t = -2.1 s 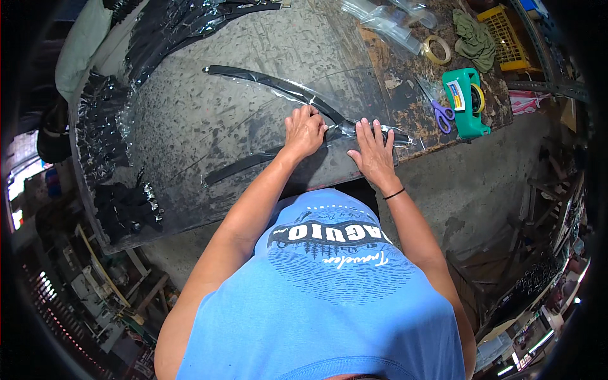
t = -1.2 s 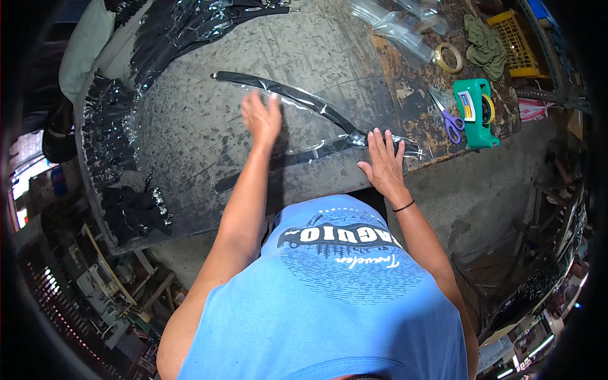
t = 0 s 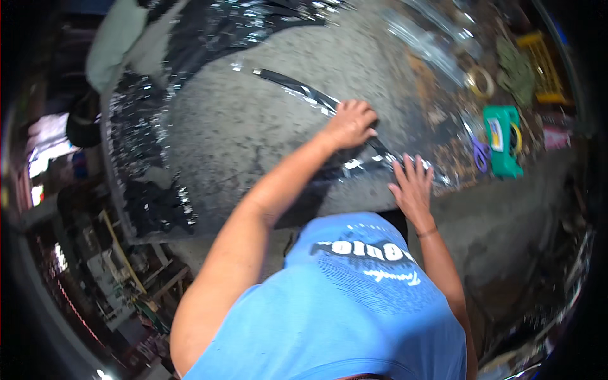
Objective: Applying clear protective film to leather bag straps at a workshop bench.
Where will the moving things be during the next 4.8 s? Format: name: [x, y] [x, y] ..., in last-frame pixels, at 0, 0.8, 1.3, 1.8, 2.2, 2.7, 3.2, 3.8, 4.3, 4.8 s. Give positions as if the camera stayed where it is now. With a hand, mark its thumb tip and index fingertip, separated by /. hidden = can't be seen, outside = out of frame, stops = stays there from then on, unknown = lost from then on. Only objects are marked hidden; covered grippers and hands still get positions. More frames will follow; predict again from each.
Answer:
left hand: [369, 131]/[370, 120] [288, 68]/[273, 55] [369, 127]/[372, 123] [374, 134]/[376, 132] [380, 138]/[382, 135] [374, 166]/[380, 146] [378, 164]/[385, 148] [378, 169]/[386, 153] [378, 182]/[386, 162] [381, 186]/[387, 162]
right hand: [393, 187]/[397, 163] [392, 189]/[395, 165] [392, 189]/[395, 163] [391, 187]/[394, 163] [391, 187]/[394, 163] [392, 186]/[397, 161] [386, 189]/[393, 166] [388, 185]/[395, 163] [395, 179]/[399, 161] [401, 149]/[403, 146]

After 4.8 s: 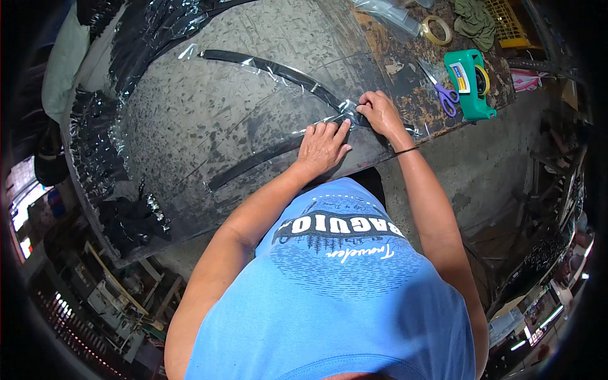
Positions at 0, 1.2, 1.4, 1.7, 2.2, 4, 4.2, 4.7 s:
left hand: [347, 148]/[349, 122] [350, 149]/[351, 120] [350, 149]/[351, 120] [350, 149]/[352, 120] [351, 148]/[352, 118] [336, 123]/[332, 118] stops
right hand: [361, 107]/[363, 104] [369, 111]/[366, 112] [367, 111]/[364, 111] [362, 109]/[362, 111] [360, 106]/[359, 112] [354, 108]/[353, 112] stops

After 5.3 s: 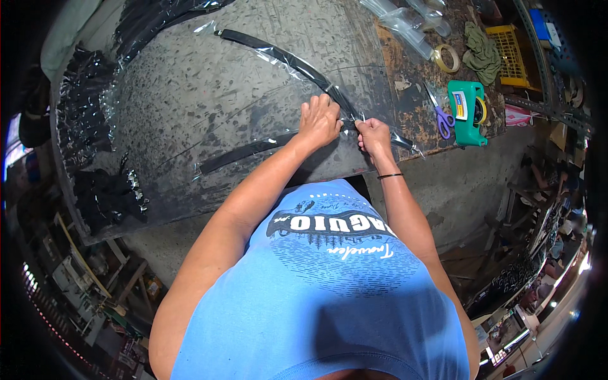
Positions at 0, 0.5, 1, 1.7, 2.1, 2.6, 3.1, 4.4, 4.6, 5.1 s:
small piece of clear tape: hidden hidden hidden hidden hidden hidden hidden [471, 124] [473, 124] [472, 142]
left hand: [338, 123]/[336, 117] [344, 128]/[354, 115] [345, 128]/[355, 113] [344, 135]/[357, 123] [344, 135]/[357, 123] [343, 138]/[353, 117] [345, 141]/[354, 121] [332, 137]/[342, 118] stops
right hand: [356, 121]/[359, 129] [357, 123]/[359, 129] [354, 150]/[360, 129] [356, 149]/[363, 127] [358, 148]/[362, 125] [358, 148]/[363, 126] [360, 149]/[365, 124] [477, 125]/[473, 126] [474, 125]/[473, 127] [474, 142]/[478, 134]

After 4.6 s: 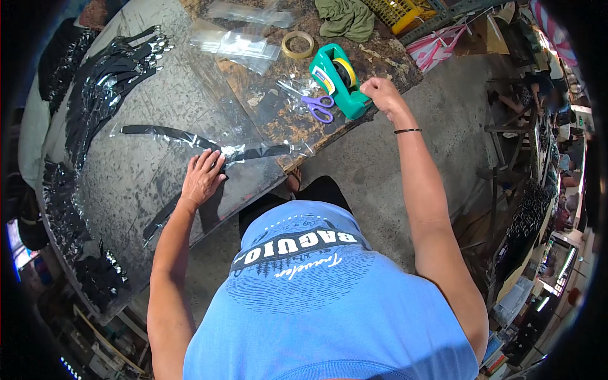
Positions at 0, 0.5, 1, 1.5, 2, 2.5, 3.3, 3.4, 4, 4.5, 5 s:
small piece of clear tape: [360, 88] [370, 108] [375, 110] [321, 188] [295, 219] hidden hidden hidden hidden hidden hidden
right hand: [360, 89]/[363, 92] [369, 106]/[378, 95] [374, 111]/[384, 92] [321, 187]/[322, 177] [294, 219]/[301, 215] [310, 216]/[304, 226] [242, 158]/[248, 153] [238, 155]/[243, 151] [240, 154]/[244, 150] [240, 153]/[244, 148] [238, 150]/[242, 145]

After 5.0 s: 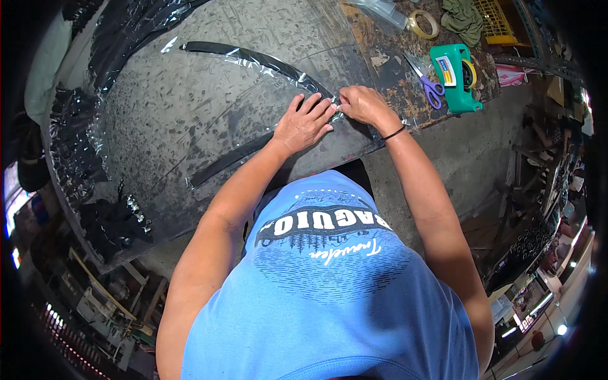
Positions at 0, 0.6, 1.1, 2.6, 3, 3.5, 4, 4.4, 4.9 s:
black Y-shaped strap in clear film: [333, 104] [334, 103] [334, 103] [318, 101] [332, 104] stops
small piece of clear tape: hidden hidden hidden [462, 89] [468, 103] [460, 105] [403, 146] [361, 143] [331, 123]
left hand: [330, 127]/[334, 107] [330, 127]/[334, 108] [329, 126]/[333, 107] [315, 127]/[323, 105] [328, 135]/[338, 115] [381, 153]/[385, 144] [396, 148]/[395, 147] [357, 141]/[353, 141] [325, 120]/[325, 121]
right hand: [344, 104]/[348, 100] [340, 126]/[347, 94] [334, 148]/[340, 113] [464, 89]/[461, 90] [471, 104]/[473, 93] [464, 107]/[469, 95] [416, 147]/[410, 114] [370, 140]/[356, 110] [358, 115]/[343, 114]

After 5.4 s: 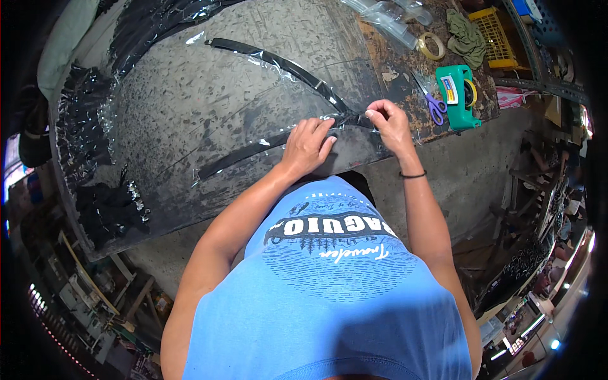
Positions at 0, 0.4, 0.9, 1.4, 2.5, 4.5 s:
small piece of clear tape: [364, 115] [350, 114] [343, 115] [342, 116] [341, 116] hidden
left hand: [333, 140]/[333, 121] [336, 134]/[340, 115] [335, 134]/[339, 116] [332, 132]/[339, 116] [335, 137]/[341, 125] [258, 74]/[251, 58]
right hand: [367, 113]/[368, 112] [355, 113]/[358, 110] [347, 116]/[349, 111] [345, 116]/[348, 111] [348, 113]/[354, 96] [401, 135]/[402, 131]

